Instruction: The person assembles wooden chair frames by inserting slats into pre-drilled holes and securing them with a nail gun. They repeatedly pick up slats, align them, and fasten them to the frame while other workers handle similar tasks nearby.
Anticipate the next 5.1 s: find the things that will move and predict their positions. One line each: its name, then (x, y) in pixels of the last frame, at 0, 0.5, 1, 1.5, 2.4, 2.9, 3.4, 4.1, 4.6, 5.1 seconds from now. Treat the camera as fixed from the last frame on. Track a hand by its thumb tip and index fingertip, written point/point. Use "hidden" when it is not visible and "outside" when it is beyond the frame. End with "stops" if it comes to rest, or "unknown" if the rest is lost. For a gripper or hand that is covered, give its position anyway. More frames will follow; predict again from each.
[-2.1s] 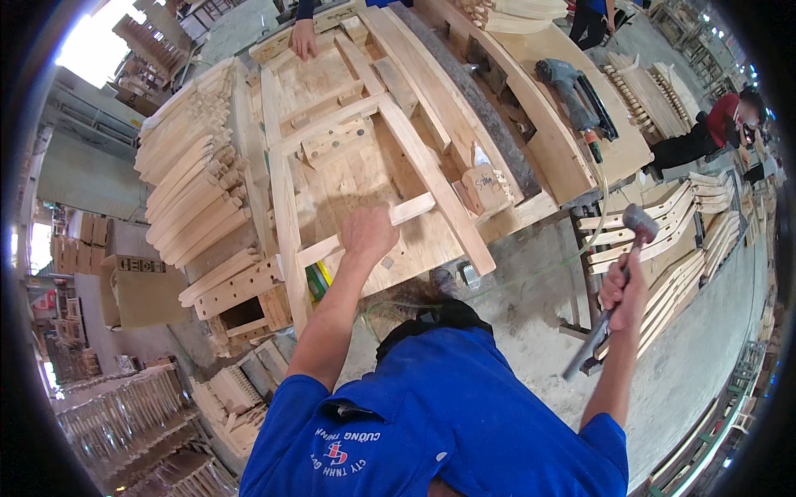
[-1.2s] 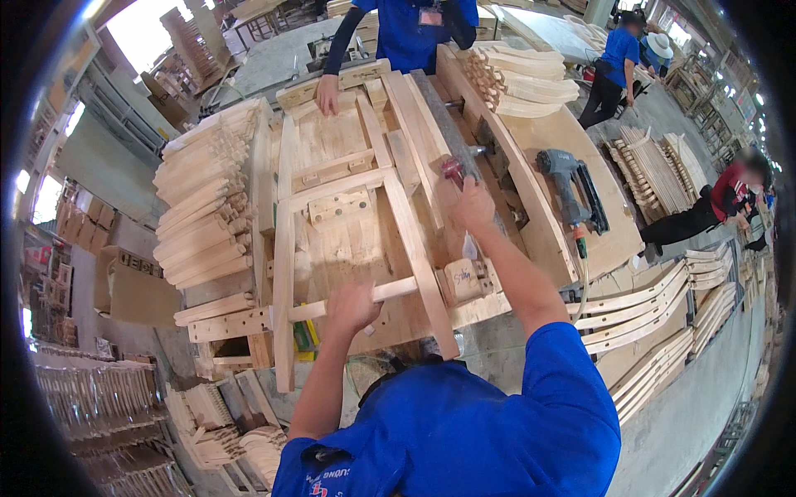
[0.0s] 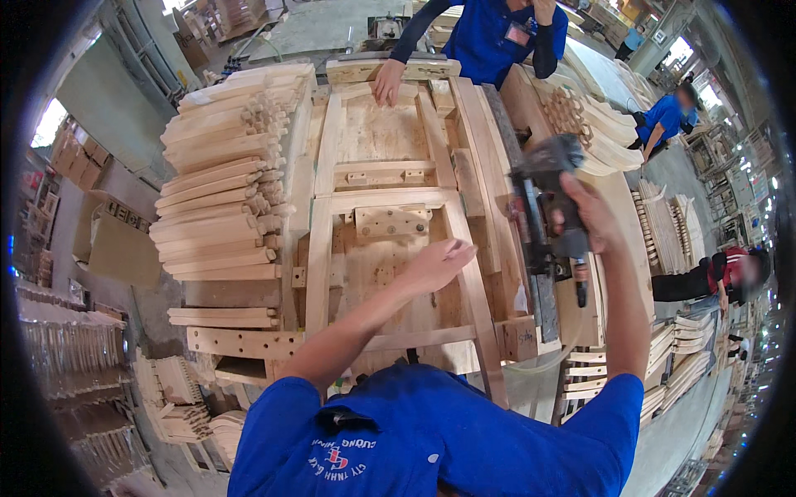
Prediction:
grey pneumatic nail gun: (551, 205) (482, 200) (479, 199) (482, 199) (363, 190) (383, 185) (613, 239) (616, 275) stops
assembled wooden chair frame: (386, 199) (386, 199) (386, 199) (386, 199) (386, 199) (386, 199) (386, 199) (386, 199) (397, 194) (425, 161)
left hand: (472, 251)/(464, 253) (480, 221)/(473, 243) (481, 220)/(476, 244) (482, 224)/(477, 245) (377, 216)/(385, 236) (384, 216)/(383, 236) (364, 279)/(356, 273) (304, 375)/(294, 369) (328, 363)/(327, 366) (334, 371)/(335, 375)
right hand: (564, 172)/(553, 192) (474, 167)/(475, 190) (471, 165)/(473, 191) (472, 168)/(473, 192) (343, 169)/(351, 187) (367, 171)/(371, 183) (602, 237)/(611, 228) (535, 329)/(538, 331) (477, 350)/(475, 349) (513, 354)/(514, 345)

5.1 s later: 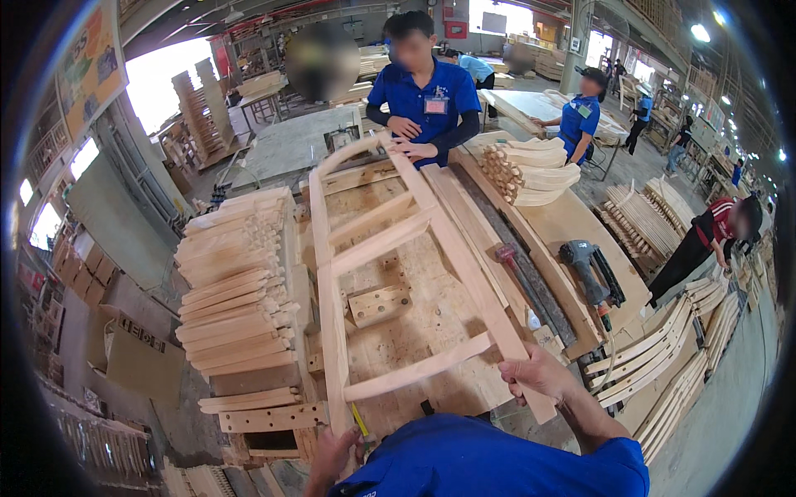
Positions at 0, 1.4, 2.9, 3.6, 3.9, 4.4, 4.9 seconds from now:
assembled wooden chair frame: (381, 244) (273, 143) stops
long curved wooden chair leg: hidden (664, 375) (653, 387) (658, 379) (669, 353) (536, 264) (332, 333)
long curved wooden chair leg: hidden (671, 404) (665, 398) (681, 394) (702, 370) (649, 230) (443, 288)
left hand: (356, 431)/(358, 436) (553, 198)/(555, 191) (595, 438)/(586, 428) (612, 419)/(612, 407) (611, 410)/(615, 383) (507, 404)/(481, 357) (373, 432)/(352, 411)
right hand: (499, 366)/(501, 362) (595, 445)/(597, 451) (581, 463)/(585, 466) (608, 452)/(608, 454) (628, 449)/(630, 450) (613, 395)/(622, 377) (512, 390)/(514, 384)

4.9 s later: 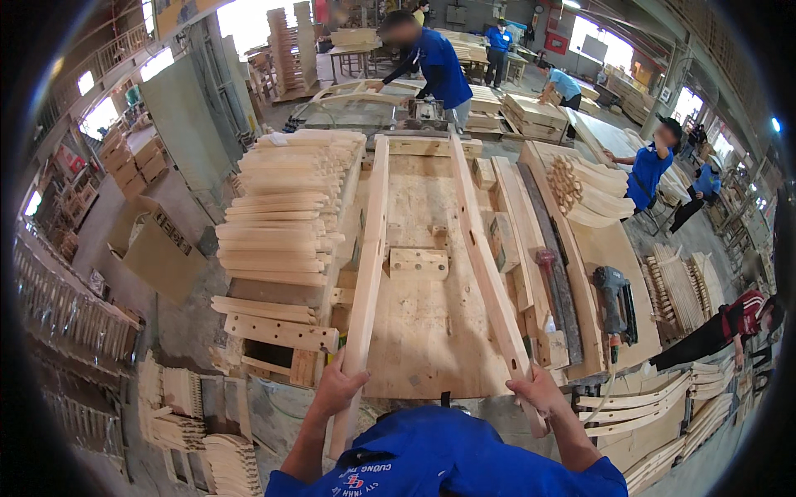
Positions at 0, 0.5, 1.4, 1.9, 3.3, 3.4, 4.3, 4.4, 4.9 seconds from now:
long curved wooden chair leg: (371, 267) (371, 265) (361, 266) (357, 267) (364, 249) (370, 246) (364, 257) (366, 257) (360, 260)
long curved wooden chair leg: (483, 263) (486, 266) (492, 264) (478, 221) stops
narrow wooden slat: hidden hidden hidden hidden (287, 135) (297, 128) (431, 193) (428, 198) (420, 214)
left hand: (370, 375)/(358, 351) (366, 367)/(365, 365) (352, 359)/(358, 367) (352, 351)/(356, 362) (345, 365)/(344, 374) (346, 367)/(342, 376) (355, 378)/(352, 385) (355, 376)/(353, 381) (350, 379)/(349, 389)
right hand: (510, 383)/(513, 379) (500, 377)/(504, 379) (511, 398)/(530, 395) (364, 246)/(364, 236) (318, 145)/(324, 136) (322, 141)/(328, 138) (432, 209)/(433, 203) (429, 216)/(428, 210) (422, 232)/(422, 227)

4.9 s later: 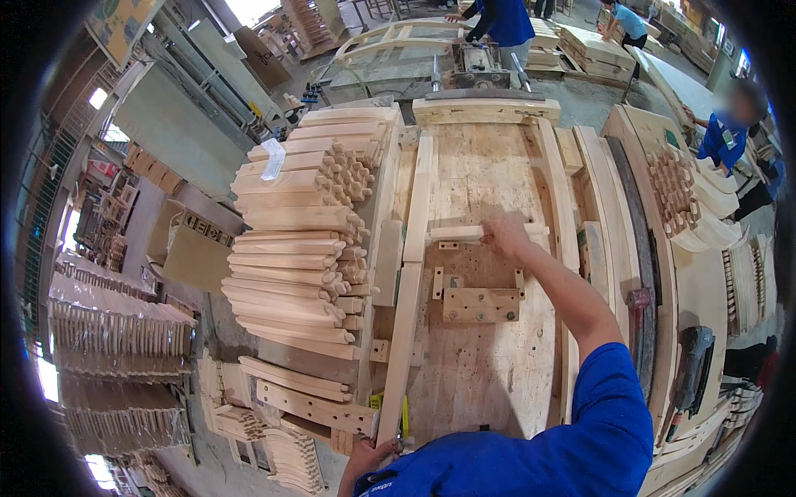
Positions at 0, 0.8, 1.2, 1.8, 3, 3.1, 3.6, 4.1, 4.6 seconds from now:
long curved wooden chair leg: (409, 283) (416, 281) (416, 280) (396, 361) (411, 288) (409, 289) (411, 286) (409, 291) (401, 321)
long curved wooden chair leg: (568, 267) (568, 267) (568, 267) (568, 267) (568, 267) (568, 267) (568, 267) (568, 267) (566, 325)
wide wooden slat: hidden (345, 140) (395, 141) (473, 221) (488, 268) (486, 266) (488, 266) (481, 270) (480, 276)
left hand: (394, 438)/(394, 442) (392, 426)/(386, 425) (393, 428)/(385, 421) (417, 317)/(426, 294) (421, 314)/(407, 297) (420, 315)/(407, 297) (420, 315)/(409, 294) (424, 318)/(411, 297) (329, 386)/(328, 373)
right hand: (488, 239)/(489, 231) (374, 144)/(379, 151) (450, 137)/(450, 141) (554, 300)/(560, 307) (502, 283)/(495, 250) (501, 283)/(495, 249) (501, 283)/(494, 250) (472, 277)/(476, 260) (543, 300)/(547, 275)

